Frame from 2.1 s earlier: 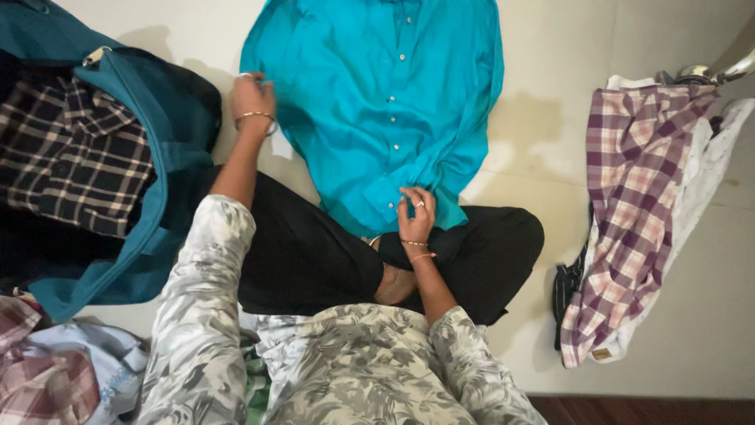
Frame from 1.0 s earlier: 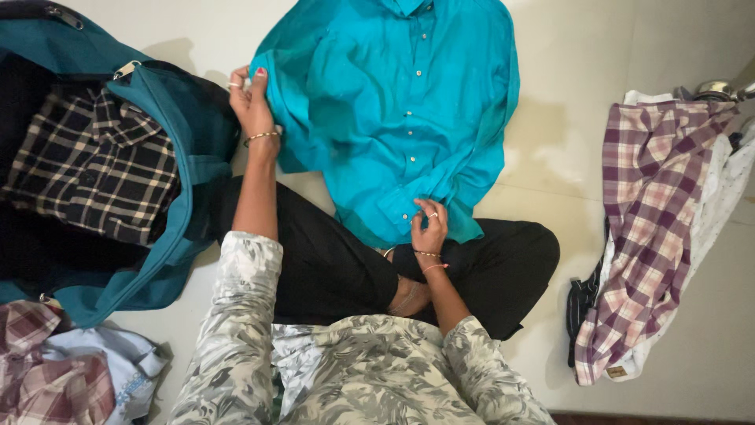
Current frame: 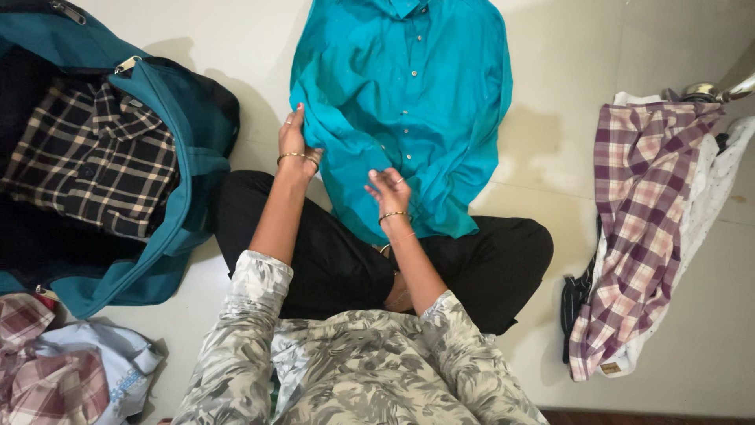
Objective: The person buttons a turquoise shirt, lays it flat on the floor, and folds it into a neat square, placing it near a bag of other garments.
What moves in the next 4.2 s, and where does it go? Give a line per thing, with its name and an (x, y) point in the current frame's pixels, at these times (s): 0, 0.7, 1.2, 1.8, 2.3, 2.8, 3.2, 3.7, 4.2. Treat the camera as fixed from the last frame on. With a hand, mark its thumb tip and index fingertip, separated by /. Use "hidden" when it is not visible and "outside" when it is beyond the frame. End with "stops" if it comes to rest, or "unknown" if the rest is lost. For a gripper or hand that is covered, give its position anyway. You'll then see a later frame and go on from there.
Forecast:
left hand: (300, 105)/(308, 108) (336, 173)/(350, 175) (335, 179)/(342, 180) (362, 219)/(322, 175) (339, 209)/(352, 184) (345, 200)/(345, 191) (354, 215)/(357, 205) (360, 213)/(362, 211) (362, 208)/(354, 199)
right hand: (374, 174)/(380, 171) (387, 199)/(387, 195) (390, 209)/(388, 197) (394, 192)/(398, 186) (378, 195)/(381, 189) (357, 217)/(360, 195) (374, 205)/(372, 190) (372, 207)/(374, 193) (369, 210)/(371, 198)

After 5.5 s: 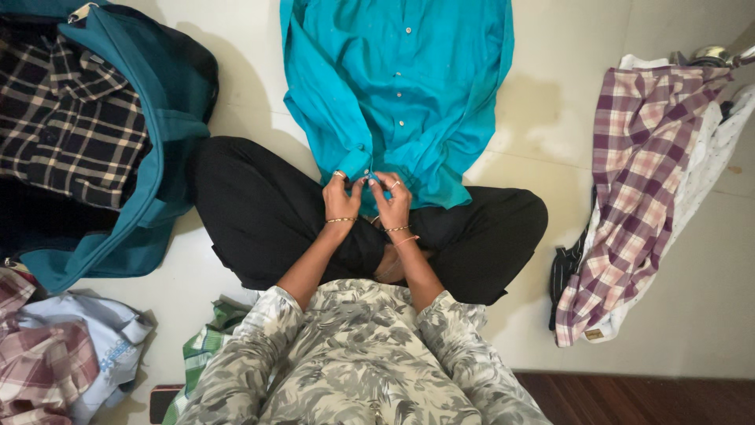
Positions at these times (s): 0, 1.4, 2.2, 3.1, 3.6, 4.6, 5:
left hand: (363, 179)/(355, 171) (374, 181)/(361, 172) (373, 184)/(362, 173) (375, 182)/(370, 181) (379, 187)/(374, 178) (373, 180)/(370, 176) (374, 181)/(370, 176)
right hand: (372, 180)/(373, 175) (385, 186)/(385, 182) (380, 189)/(381, 185) (387, 182)/(389, 181) (384, 185)/(385, 183) stops

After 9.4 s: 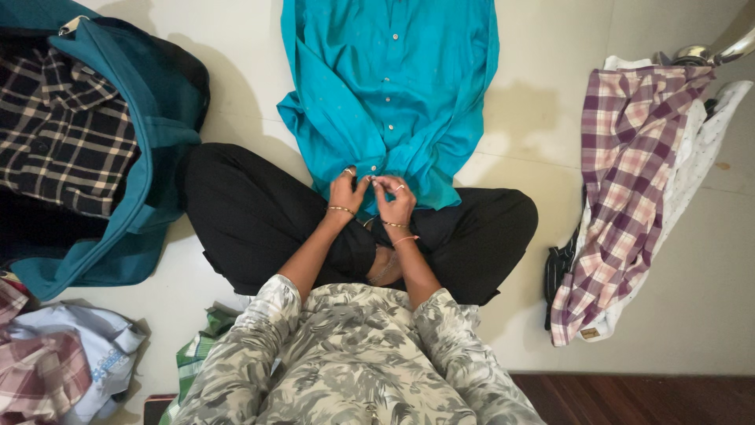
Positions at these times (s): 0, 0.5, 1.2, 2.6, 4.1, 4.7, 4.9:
turquoise button-up shirt: (388, 86) (386, 86) (386, 85) (391, 86) (362, 101) (353, 104) (352, 88)
left hand: (368, 178)/(357, 180) (368, 179)/(359, 179) (368, 177)/(355, 185) (365, 178)/(348, 180) (418, 116)/(396, 86) (409, 67)/(389, 59) outside
right hand: (377, 183)/(379, 179) (375, 182)/(378, 177) (379, 179)/(377, 174) (373, 182)/(377, 176) (341, 217)/(338, 196) (348, 226)/(373, 172) (377, 209)/(413, 164)

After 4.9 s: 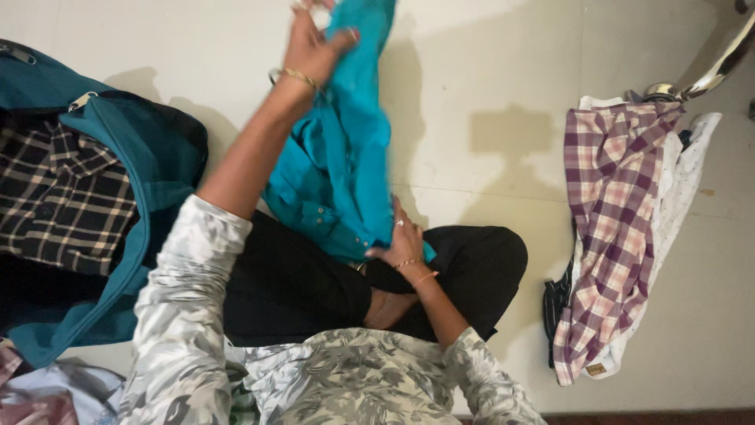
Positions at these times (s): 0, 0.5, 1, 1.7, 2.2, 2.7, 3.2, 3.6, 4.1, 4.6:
turquoise button-up shirt: (336, 139) (356, 84) (365, 66) (431, 40) (392, 32) (379, 122) (374, 113) (374, 109) (366, 111) (360, 130)
left hand: (355, 40)/(338, 22) (285, 6)/outside (249, 55)/(239, 37) (227, 54)/(220, 31) unknown
right hand: (367, 250)/(398, 205) (491, 146)/(502, 132) (656, 122)/(665, 112) outside (648, 110)/(658, 97) (525, 211)/(521, 200) (486, 180)/(483, 162) (366, 65)/(381, 29) (339, 26)/outside (335, 121)/(331, 107)

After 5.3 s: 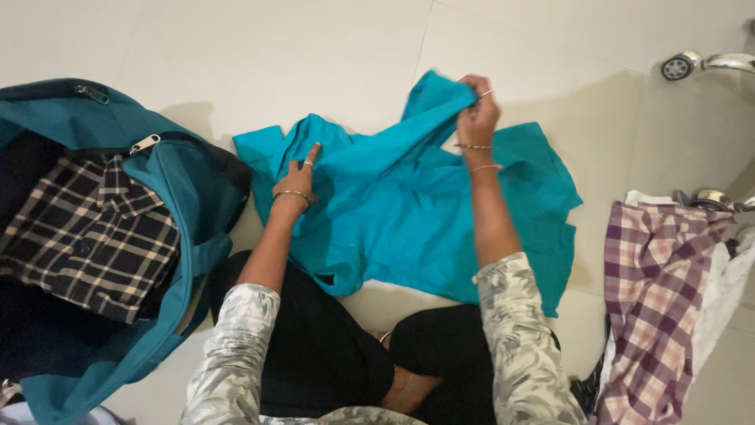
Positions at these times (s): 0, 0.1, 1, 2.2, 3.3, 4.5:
turquoise button-up shirt: (413, 207) (412, 209) (414, 215) (414, 184) stops
left hand: (315, 203)/(314, 143) (321, 200)/(306, 144) (357, 158)/(345, 116) (395, 185)/(383, 153) (405, 274)/(398, 236) (266, 208)/(265, 181)
right hand: (465, 96)/(461, 83) (500, 86)/(498, 63) (523, 193)/(563, 177) (443, 205)/(457, 183) (415, 282)/(418, 248) (533, 312)/(546, 279)

